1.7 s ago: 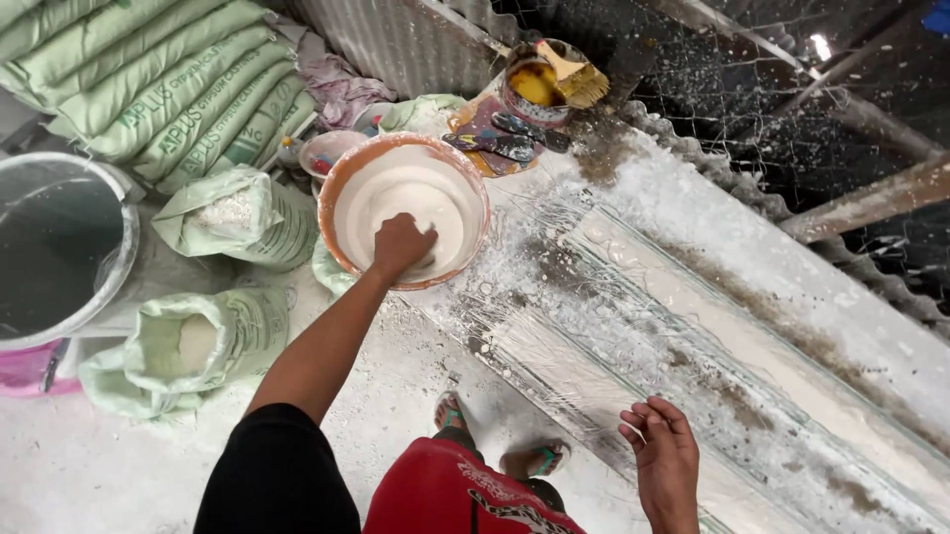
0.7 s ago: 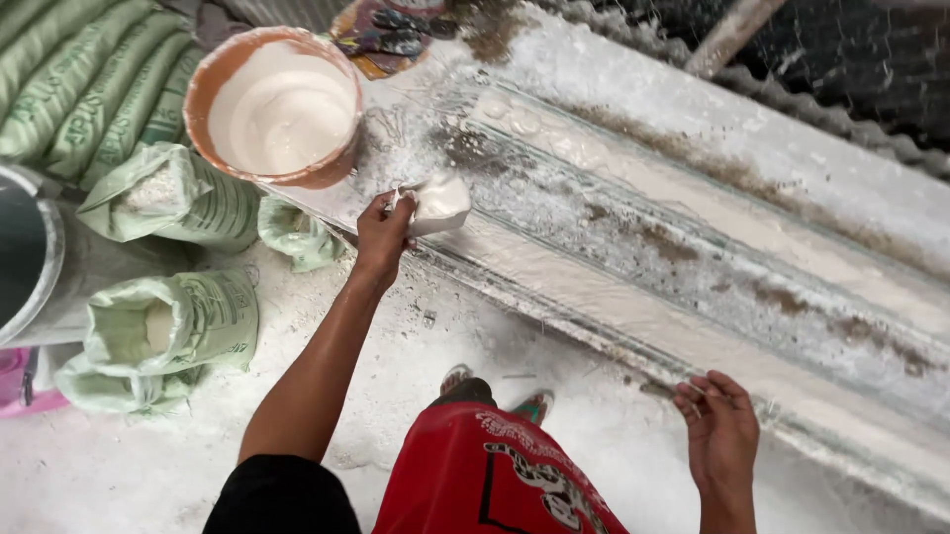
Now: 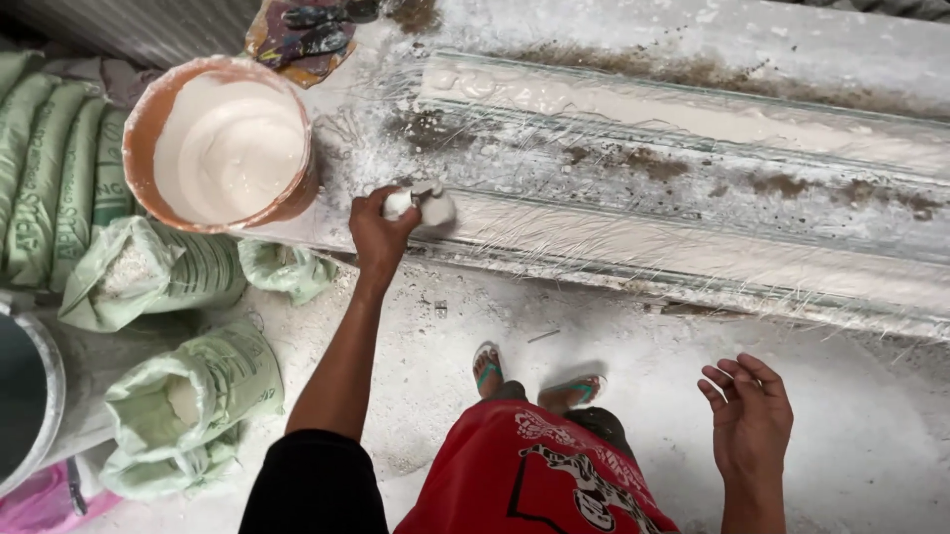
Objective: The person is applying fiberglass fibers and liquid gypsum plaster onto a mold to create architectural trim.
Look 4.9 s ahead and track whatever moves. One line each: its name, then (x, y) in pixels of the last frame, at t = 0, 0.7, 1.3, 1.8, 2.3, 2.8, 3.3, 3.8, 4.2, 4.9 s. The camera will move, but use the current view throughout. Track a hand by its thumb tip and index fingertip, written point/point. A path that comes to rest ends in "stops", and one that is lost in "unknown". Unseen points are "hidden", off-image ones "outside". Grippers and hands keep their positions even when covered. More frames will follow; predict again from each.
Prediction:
small plastic plaster scoop: (422, 206) (709, 243) outside outside outside outside outside outside outside (906, 288)
left hand: (412, 211)/(393, 191) (685, 240)/(672, 212) outside outside outside outside outside outside outside (892, 279)/(862, 261)
right hand: (743, 373)/(742, 358) (941, 431)/(939, 415) outside outside outside outside outside outside outside (927, 208)/(915, 196)

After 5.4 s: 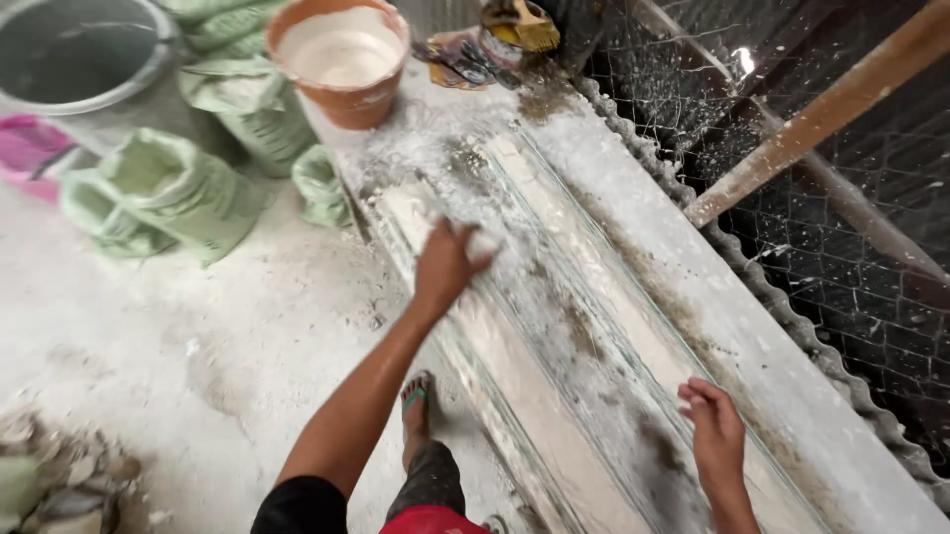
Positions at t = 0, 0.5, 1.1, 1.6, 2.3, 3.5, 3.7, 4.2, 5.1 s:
small plastic plaster scoop: (479, 245) (496, 114) (434, 97) (433, 106) stops
left hand: (502, 262)/(485, 232) (503, 134)/(493, 111) (427, 114)/(417, 117) (424, 226)/(402, 202) outside outside outside outside outside
right hand: (700, 398)/(692, 383) (559, 246)/(572, 216) (496, 168)/(507, 139) (530, 205)/(537, 175) outside/(793, 507) outside outside outside outside

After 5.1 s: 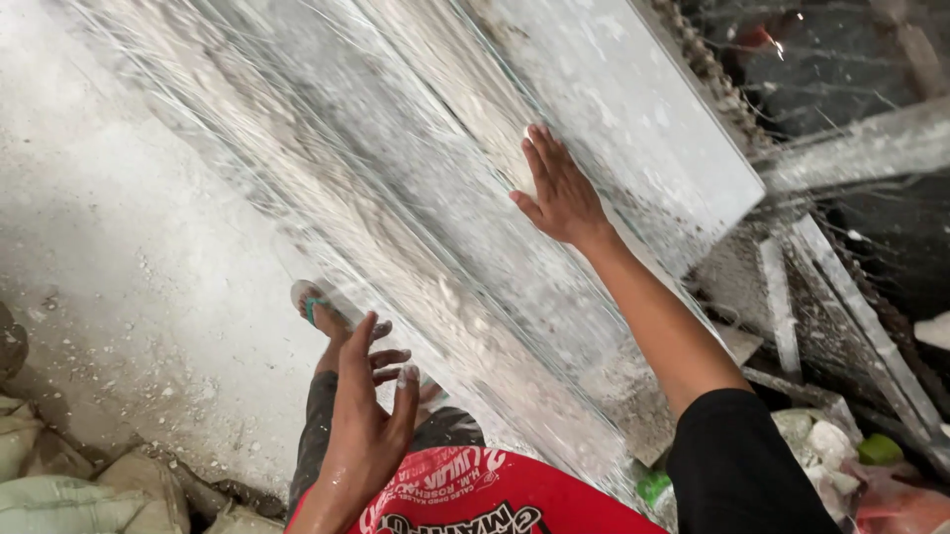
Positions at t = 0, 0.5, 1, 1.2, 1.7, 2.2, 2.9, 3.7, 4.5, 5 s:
left hand: (410, 370)/(370, 312) (97, 109)/(69, 45) outside outside outside outside outside outside outside outside
right hand: (512, 194)/(523, 140) outside outside outside outside outside outside outside outside outside

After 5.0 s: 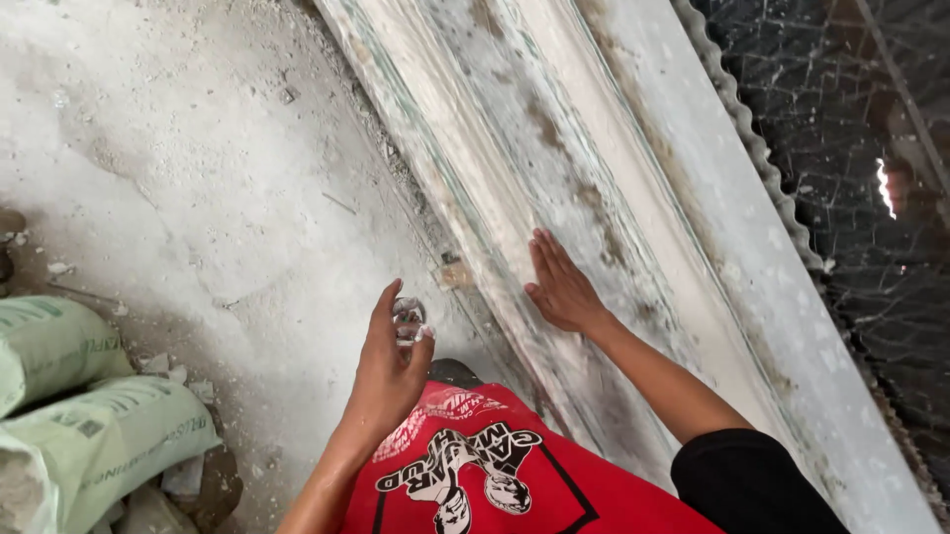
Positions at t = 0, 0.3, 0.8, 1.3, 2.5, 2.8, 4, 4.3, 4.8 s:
left hand: (428, 330)/(394, 279) (500, 521)/(461, 468) outside outside outside outside outside/(475, 533) (458, 399)/(427, 356) (303, 138)/(288, 108)
right hand: (527, 281)/(536, 238) (600, 406)/(607, 361) outside outside outside outside (544, 345)/(564, 306) (476, 225)/(491, 180) (356, 12)/outside

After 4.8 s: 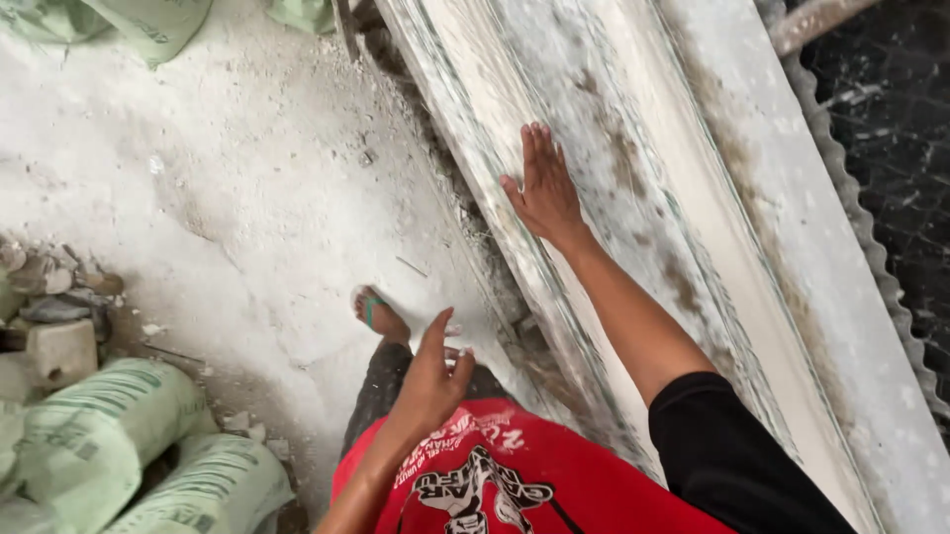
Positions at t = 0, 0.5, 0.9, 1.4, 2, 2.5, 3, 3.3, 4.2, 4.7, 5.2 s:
left hand: (472, 352)/(450, 308) (305, 78)/(286, 46) outside outside outside outside outside/(491, 42) (516, 113)/(540, 154) (664, 424)/(689, 454) outside outside
right hand: (504, 176)/(530, 126) outside outside outside outside outside/(480, 14) (495, 102)/(535, 128) (536, 187)/(573, 211) (655, 450)/(683, 472) outside outside

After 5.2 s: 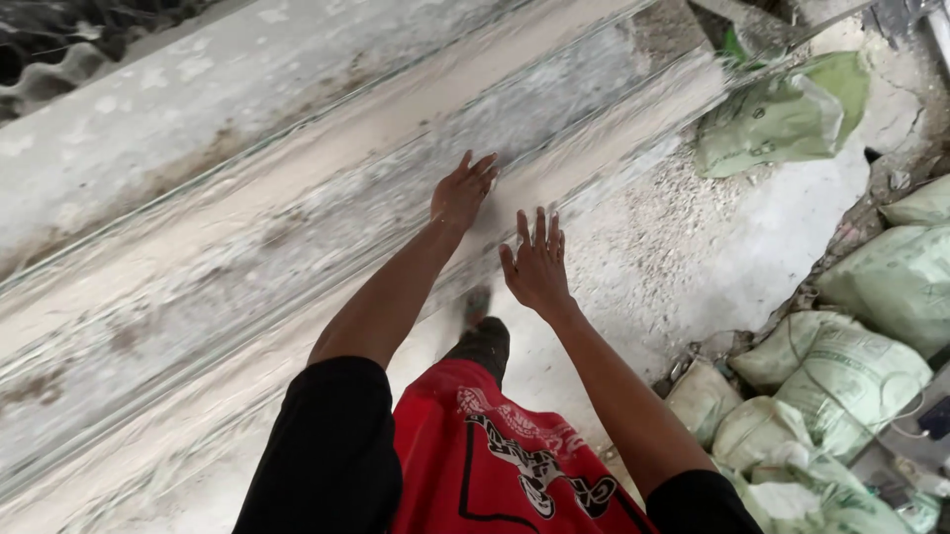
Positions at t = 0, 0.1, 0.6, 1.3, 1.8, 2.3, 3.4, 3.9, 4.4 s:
left hand: (460, 199)/(496, 179) (485, 180)/(520, 160) (583, 129)/(611, 107) (719, 58)/(726, 38) (652, 104)/(649, 95) (651, 98)/(619, 102) (699, 79)/(690, 73) (639, 118)/(624, 122) (705, 99)/(678, 85)
right hand: (503, 247)/(524, 213) (532, 222)/(552, 189) (666, 139)/(682, 112) (746, 26)/(732, 15) (692, 61)/(686, 63) (691, 53)/(674, 54) (720, 53)/(709, 54) (686, 88)/(666, 75) (681, 86)/(669, 75)

